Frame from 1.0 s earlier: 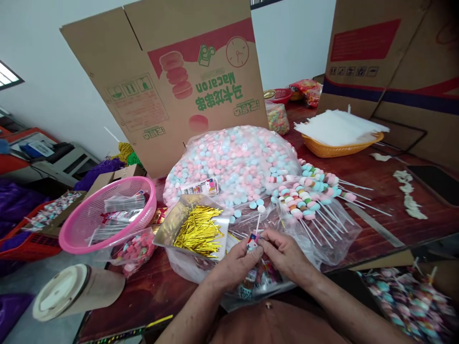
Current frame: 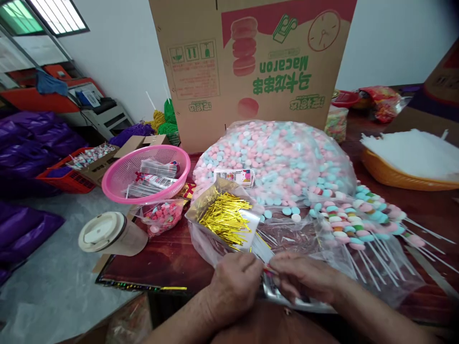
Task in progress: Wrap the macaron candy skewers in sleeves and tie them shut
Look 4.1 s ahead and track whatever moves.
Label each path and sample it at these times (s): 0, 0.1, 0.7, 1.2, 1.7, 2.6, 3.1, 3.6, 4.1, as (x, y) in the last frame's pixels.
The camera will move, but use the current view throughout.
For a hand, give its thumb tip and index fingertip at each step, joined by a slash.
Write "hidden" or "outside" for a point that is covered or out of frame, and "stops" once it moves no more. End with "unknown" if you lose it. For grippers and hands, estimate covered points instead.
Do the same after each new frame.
sleeved macaron candy skewer: (257, 271) (232, 254) (215, 262) (225, 283) (210, 255) (241, 278) (250, 284) (258, 290) (261, 284)
gold twist tie: hidden hidden hidden hidden (256, 234) (244, 246) (252, 251) (265, 248) (269, 243)
left hand: (258, 270)/(262, 267) (240, 255)/(245, 255) (222, 237)/(219, 240) (245, 257)/(244, 260) (223, 253)/(225, 253) (246, 249)/(244, 248) (257, 256)/(259, 259) (265, 255)/(263, 246) (279, 249)/(275, 254)
right hand: (266, 255)/(275, 274) (255, 229)/(258, 243) (246, 217)/(244, 222) (250, 259)/(240, 255) (253, 233)/(254, 244) (247, 250)/(251, 259) (256, 256)/(262, 261) (263, 257)/(268, 270) (274, 258)/(268, 266)

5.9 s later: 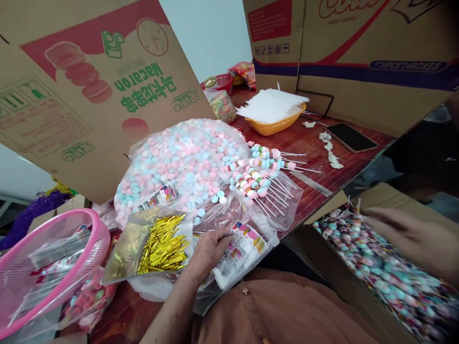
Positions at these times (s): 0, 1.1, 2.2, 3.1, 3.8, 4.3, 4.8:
macaron candy skewer: hidden hidden (252, 220) (245, 242) (238, 251) (236, 259) (238, 253)
clear printed candy sleeve: (233, 247) (229, 234) (213, 239) (228, 254) (224, 260) (221, 274) (233, 257)
left hand: (234, 238)/(238, 240) (226, 236)/(227, 242) (200, 246)/(209, 237) (253, 263)/(245, 252) (234, 272)/(227, 261) (232, 314)/(233, 292) (243, 267)/(239, 245)
right hand: (364, 226)/(361, 223) (232, 221)/(246, 236) (292, 206)/(274, 210) (273, 233)/(267, 241) (265, 243)/(260, 249) (262, 239)/(248, 238) (259, 249)/(251, 252)

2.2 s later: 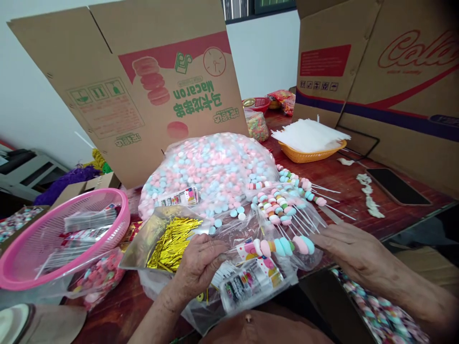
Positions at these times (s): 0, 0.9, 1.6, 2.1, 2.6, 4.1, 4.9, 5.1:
macaron candy skewer: (278, 247) (265, 268) (254, 274) (257, 284) (255, 278) (255, 273) (256, 289) (250, 281)
clear printed candy sleeve: (237, 254) (244, 275) (237, 279) (239, 295) (249, 280) (236, 275) (251, 290) (246, 281)
left hand: (223, 258)/(232, 251) (272, 295)/(261, 278) (247, 297)/(239, 282) outside/(248, 319) (260, 295)/(257, 268) (249, 299)/(243, 270) (266, 314)/(255, 296) (261, 304)/(254, 285)
right hand: (328, 245)/(306, 243) (298, 268)/(289, 274) (286, 276)/(279, 281) (289, 272)/(273, 266) (279, 281)/(269, 281) (290, 276)/(286, 285) (280, 292)/(274, 297) (277, 277)/(280, 286)

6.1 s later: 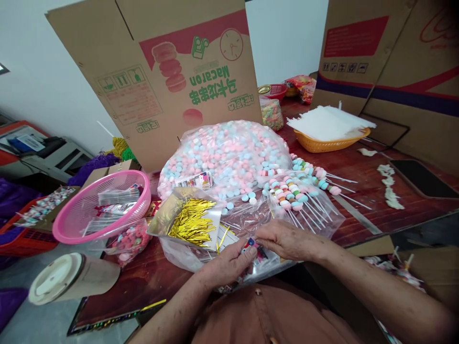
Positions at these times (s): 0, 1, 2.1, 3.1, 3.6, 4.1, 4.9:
macaron candy skewer: (242, 260) (221, 272) (192, 267) (217, 283) (213, 279) (220, 254) (227, 209)
clear printed candy sleeve: (244, 258) (221, 272) (192, 267) (217, 285) (213, 281) (220, 255) (227, 209)
gold twist tie: hidden hidden (217, 248) (212, 264) (216, 257) (222, 229) hidden
left hand: (257, 247)/(259, 258) (235, 249)/(237, 257) (197, 250)/(200, 251) (219, 265)/(223, 261) (213, 262)/(221, 250) (221, 229)/(217, 225) (224, 231)/(234, 224)
right hand: (258, 239)/(264, 249) (231, 237)/(237, 249) (223, 233)/(227, 238) (214, 262)/(225, 270) (217, 262)/(217, 270) (229, 230)/(228, 237) (221, 233)/(231, 239)

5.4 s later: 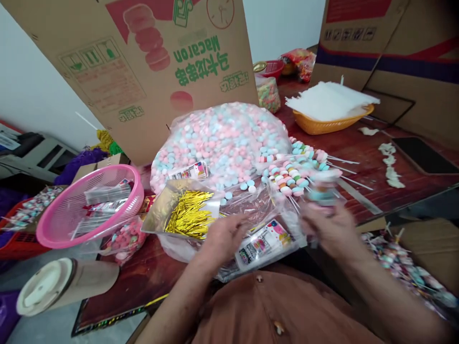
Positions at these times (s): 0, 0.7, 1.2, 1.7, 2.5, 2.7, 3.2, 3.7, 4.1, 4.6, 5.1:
macaron candy skewer: hidden hidden (274, 153) (274, 153) (272, 156) (274, 154) (273, 200) (262, 220) (257, 214) (230, 217) (228, 220)
clear printed candy sleeve: hidden (258, 232) (258, 222) (250, 214) (232, 197) (227, 198) (240, 210) (247, 223) (239, 209) (216, 211) (220, 213)
left hand: (249, 230)/(251, 226) (249, 222)/(255, 219) (256, 221)/(256, 228) (253, 219)/(251, 224) (224, 207)/(230, 205) (217, 211)/(225, 207) (229, 216)/(236, 213) (261, 241)/(256, 221) (235, 203)/(217, 178) (203, 184)/(214, 190) (216, 190)/(222, 189)
right hand: (308, 213)/(310, 208) (286, 214)/(281, 196) (256, 219)/(258, 221) (257, 207)/(266, 217) (287, 152)/(287, 156) (295, 154)/(291, 158) (312, 191)/(294, 191) (295, 219)/(281, 222) (273, 221)/(278, 234) (251, 229)/(246, 234) (242, 230)/(242, 245)

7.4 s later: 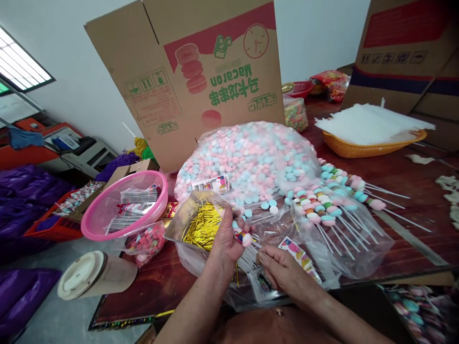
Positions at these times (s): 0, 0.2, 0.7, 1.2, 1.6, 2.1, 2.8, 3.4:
macaron candy skewer: (240, 233) (241, 228) (241, 231) (243, 228) (234, 214) (239, 239) (236, 276) (231, 278)
clear printed candy sleeve: (239, 231) (238, 226) (237, 229) (246, 231) (235, 216) (245, 239) (237, 274) (231, 278)
left hand: (226, 203)/(238, 214) (223, 202)/(238, 214) (214, 204)/(230, 212) (243, 211)/(252, 225) (259, 224)/(270, 233) (246, 247)/(243, 233) (255, 261)/(251, 273) (231, 284)/(234, 282)
right hand: (257, 251)/(261, 267) (263, 249)/(262, 258) (270, 253)/(268, 261) (265, 246)/(260, 253) (262, 242)/(257, 250) (265, 240)/(272, 254) (248, 248)/(253, 255) (231, 285)/(242, 299)

